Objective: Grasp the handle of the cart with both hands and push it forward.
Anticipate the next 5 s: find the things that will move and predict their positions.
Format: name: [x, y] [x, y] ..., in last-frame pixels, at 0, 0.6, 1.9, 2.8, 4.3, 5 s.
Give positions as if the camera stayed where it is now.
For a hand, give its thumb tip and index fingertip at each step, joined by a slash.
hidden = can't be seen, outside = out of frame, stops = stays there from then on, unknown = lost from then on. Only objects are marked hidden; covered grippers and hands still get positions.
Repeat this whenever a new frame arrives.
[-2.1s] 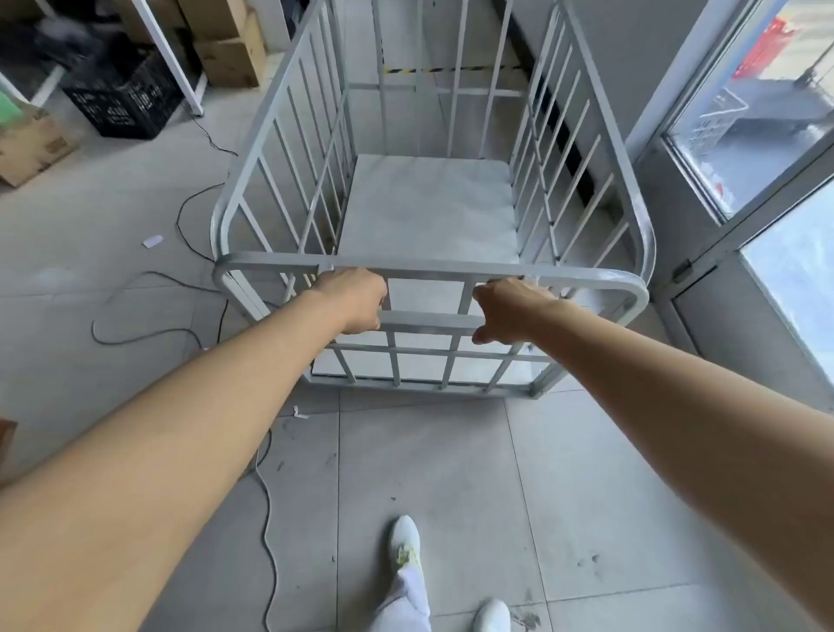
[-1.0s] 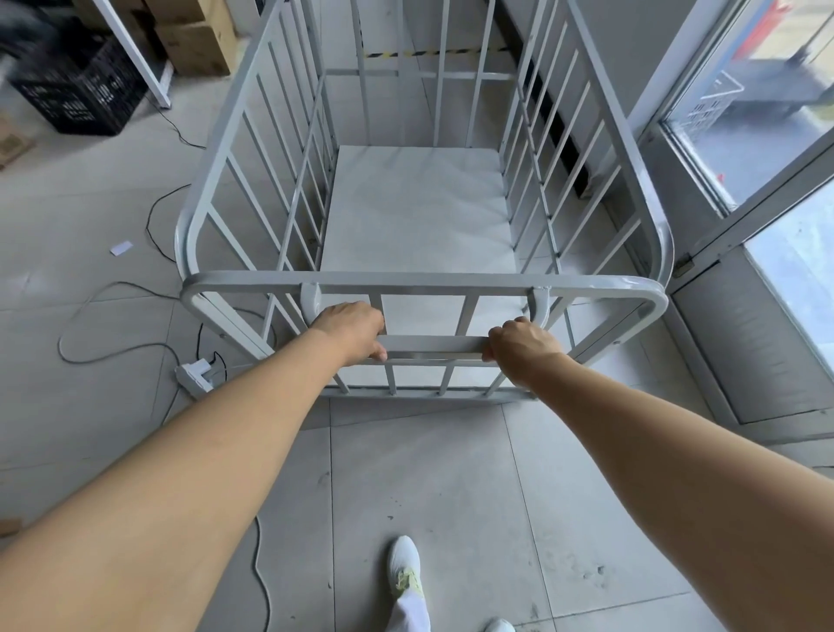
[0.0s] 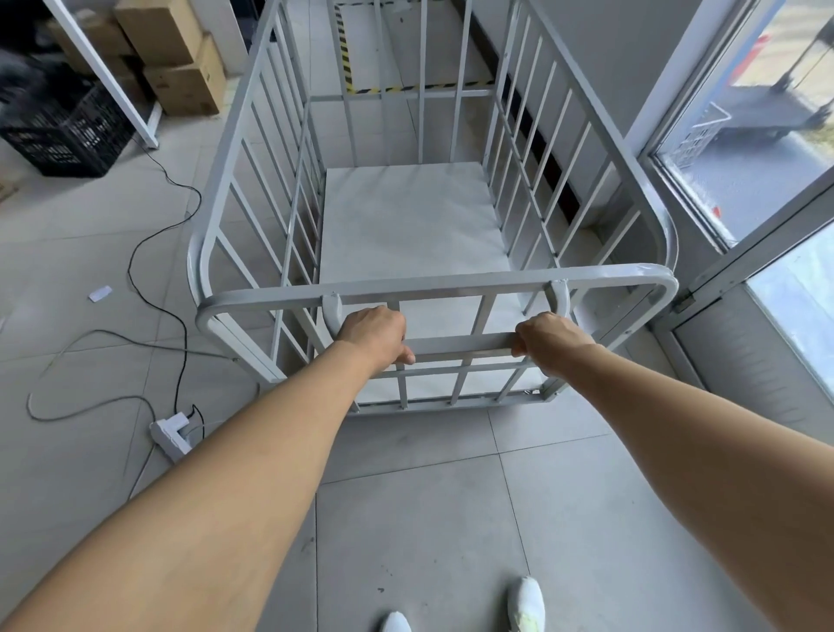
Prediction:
grey metal cage cart: [417, 248] [460, 208] [401, 127] [406, 65] outside outside
left hand: [414, 352]/[395, 356] [458, 296]/[445, 300] [374, 207]/[362, 210] [409, 123]/[396, 112] [340, 29]/[335, 34] [333, 0]/[330, 6]
right hand: [536, 343]/[518, 348] [561, 283]/[554, 289] [471, 200]/[460, 208] [484, 121]/[482, 126] [397, 32]/[402, 39] [383, 3]/[391, 8]

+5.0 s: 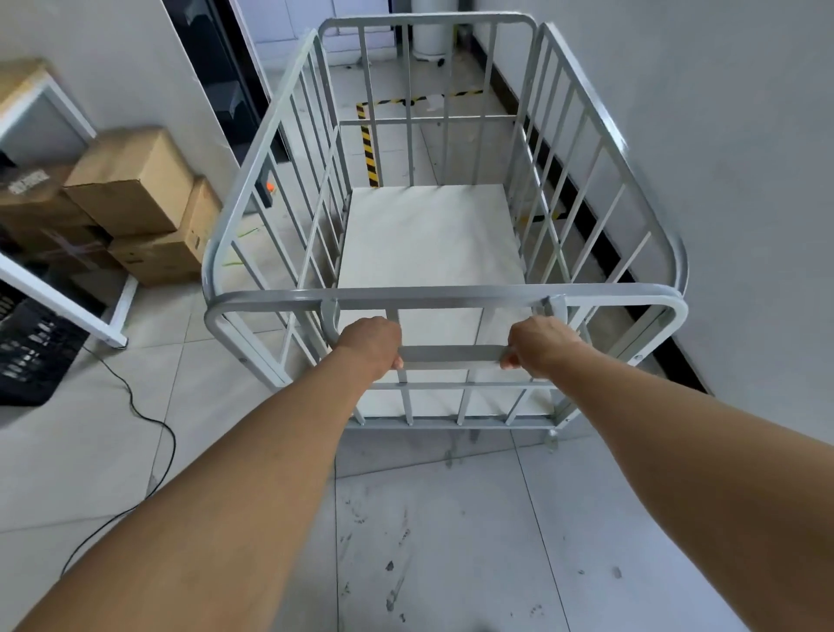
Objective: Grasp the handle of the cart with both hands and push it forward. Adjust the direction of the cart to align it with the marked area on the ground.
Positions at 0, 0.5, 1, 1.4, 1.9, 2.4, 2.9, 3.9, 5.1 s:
grey metal cage cart: [433, 261] [407, 201] [362, 155] [354, 127] [352, 98] [394, 79] [414, 61] [430, 25] outside
left hand: [394, 356]/[386, 358] [347, 284]/[340, 289] [311, 226]/[307, 230] [293, 193]/[285, 195] [315, 155]/[307, 156] [372, 130]/[362, 132] [408, 107]/[399, 108] [420, 64]/[415, 66] [390, 36]/[388, 39]
right hand: [504, 360]/[516, 355] [445, 289]/[459, 286] [391, 235]/[406, 234] [364, 194]/[374, 198] [380, 159]/[386, 164] [437, 136]/[440, 143] [467, 110]/[471, 117] [474, 65]/[475, 73] [441, 37]/[444, 45]

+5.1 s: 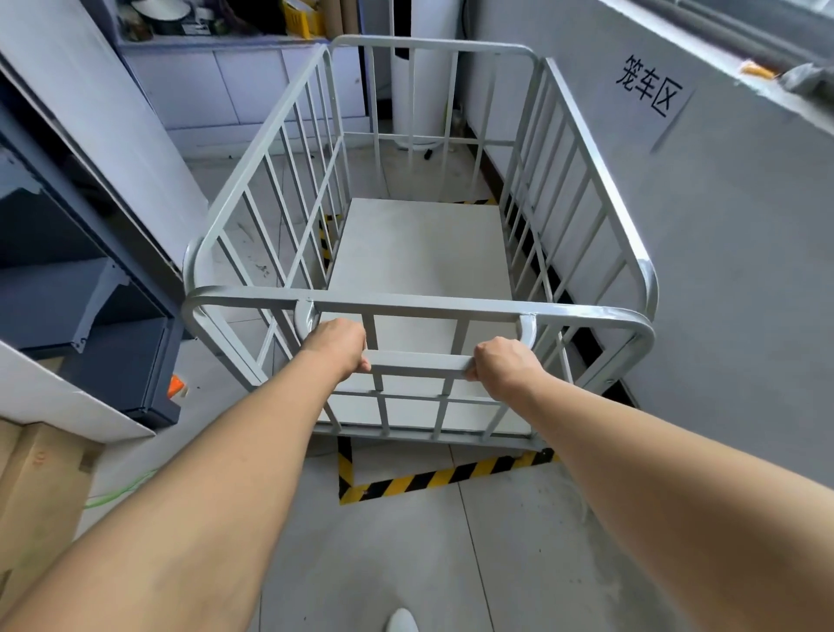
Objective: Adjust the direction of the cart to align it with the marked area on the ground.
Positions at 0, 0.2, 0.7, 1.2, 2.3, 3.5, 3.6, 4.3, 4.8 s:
grey metal cage cart: [420, 274] [422, 269] [510, 268] [561, 252] [562, 251] [586, 256] [585, 256] [587, 267] [586, 269]
left hand: [356, 360]/[352, 362] [350, 355]/[348, 356] [533, 324]/[512, 312] [608, 303]/[582, 289] [584, 337]/[549, 325] [645, 319]/[597, 319] [652, 316]/[616, 326] [630, 325]/[580, 324] [628, 328]/[566, 322]
right hand: [474, 365]/[477, 366] [483, 362]/[481, 368] [628, 327]/[624, 323] [674, 310]/[660, 292] [622, 306]/[614, 299] [641, 296]/[633, 291] [640, 296]/[630, 291] [640, 301]/[630, 294] [646, 288]/[608, 269]

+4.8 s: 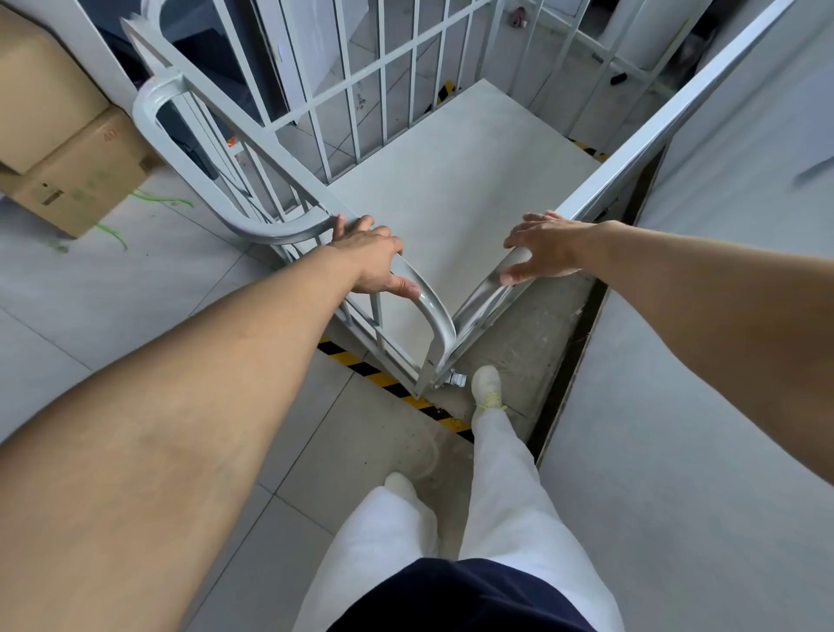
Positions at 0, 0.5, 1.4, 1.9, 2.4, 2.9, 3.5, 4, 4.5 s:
grey metal cage cart: [448, 211] [449, 211] [451, 186] [461, 172] [452, 186] [439, 196] [429, 140] [267, 79] outside
left hand: [422, 291]/[395, 253] [407, 284]/[382, 246] [392, 284]/[370, 245] [387, 282]/[368, 244] [390, 278]/[368, 239] [392, 274]/[367, 236] [290, 173]/[295, 144] [44, 64]/[72, 47] outside
right hand: [497, 278]/[505, 242] [482, 275]/[499, 248] [471, 271]/[494, 246] [468, 266]/[493, 244] [466, 263]/[488, 240] [435, 277]/[449, 269] [333, 196]/[345, 180] [184, 124]/[205, 118] outside

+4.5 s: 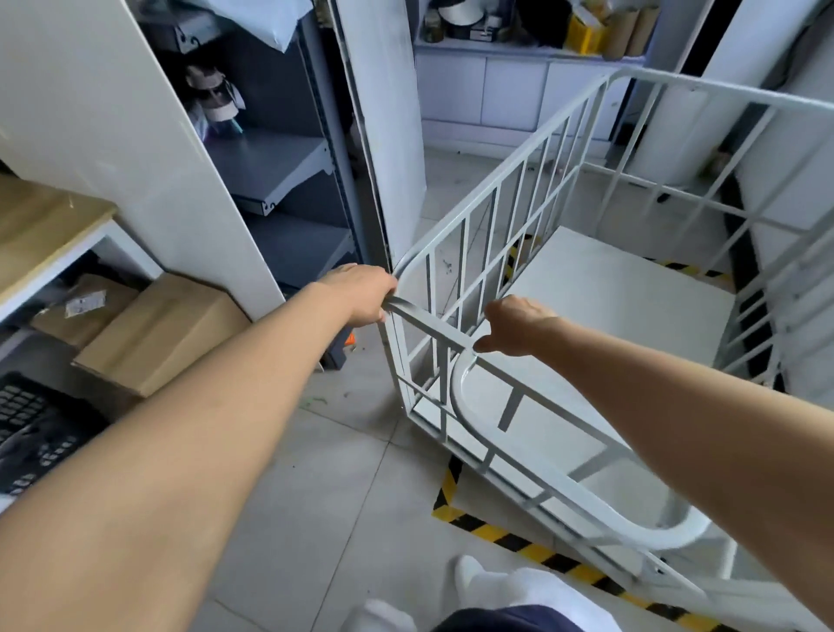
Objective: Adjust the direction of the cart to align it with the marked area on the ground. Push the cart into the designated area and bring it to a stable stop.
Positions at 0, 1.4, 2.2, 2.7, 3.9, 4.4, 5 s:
grey metal cage cart: [586, 341] [486, 233] [480, 217] [508, 186] [517, 187] [520, 190] [522, 198]
left hand: [385, 316]/[387, 296] [444, 176]/[467, 178] [444, 205]/[467, 209] [509, 162]/[531, 168] [482, 185]/[486, 192] [482, 194]/[487, 197] [491, 213]/[494, 216]
right hand: [473, 343]/[496, 329] [441, 197]/[458, 207] [417, 221]/[435, 235] [487, 187]/[499, 200] [444, 211]/[456, 229] [448, 222]/[454, 232] [454, 251]/[456, 251]

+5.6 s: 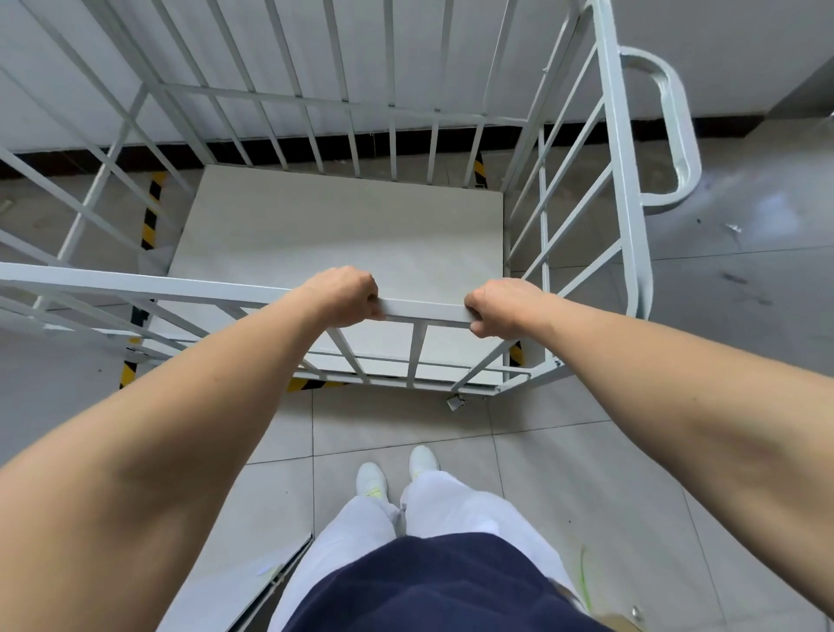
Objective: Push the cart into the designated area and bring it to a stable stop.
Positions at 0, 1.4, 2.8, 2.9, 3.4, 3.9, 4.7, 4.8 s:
grey metal cage cart: [339, 261] [325, 257] [350, 255] [348, 256] [337, 256] [351, 253] [354, 252] [360, 249]
left hand: [378, 306]/[364, 308] [381, 307]/[365, 301] [403, 299]/[387, 291] [402, 300]/[386, 294] [398, 300]/[382, 294] [409, 299]/[391, 292] stops
right hand: [475, 321]/[484, 316] [492, 321]/[499, 326] [492, 321]/[520, 312] [492, 323]/[517, 313] [490, 323]/[518, 315] [498, 320]/[524, 311] [498, 320]/[528, 311] [500, 319]/[530, 308]

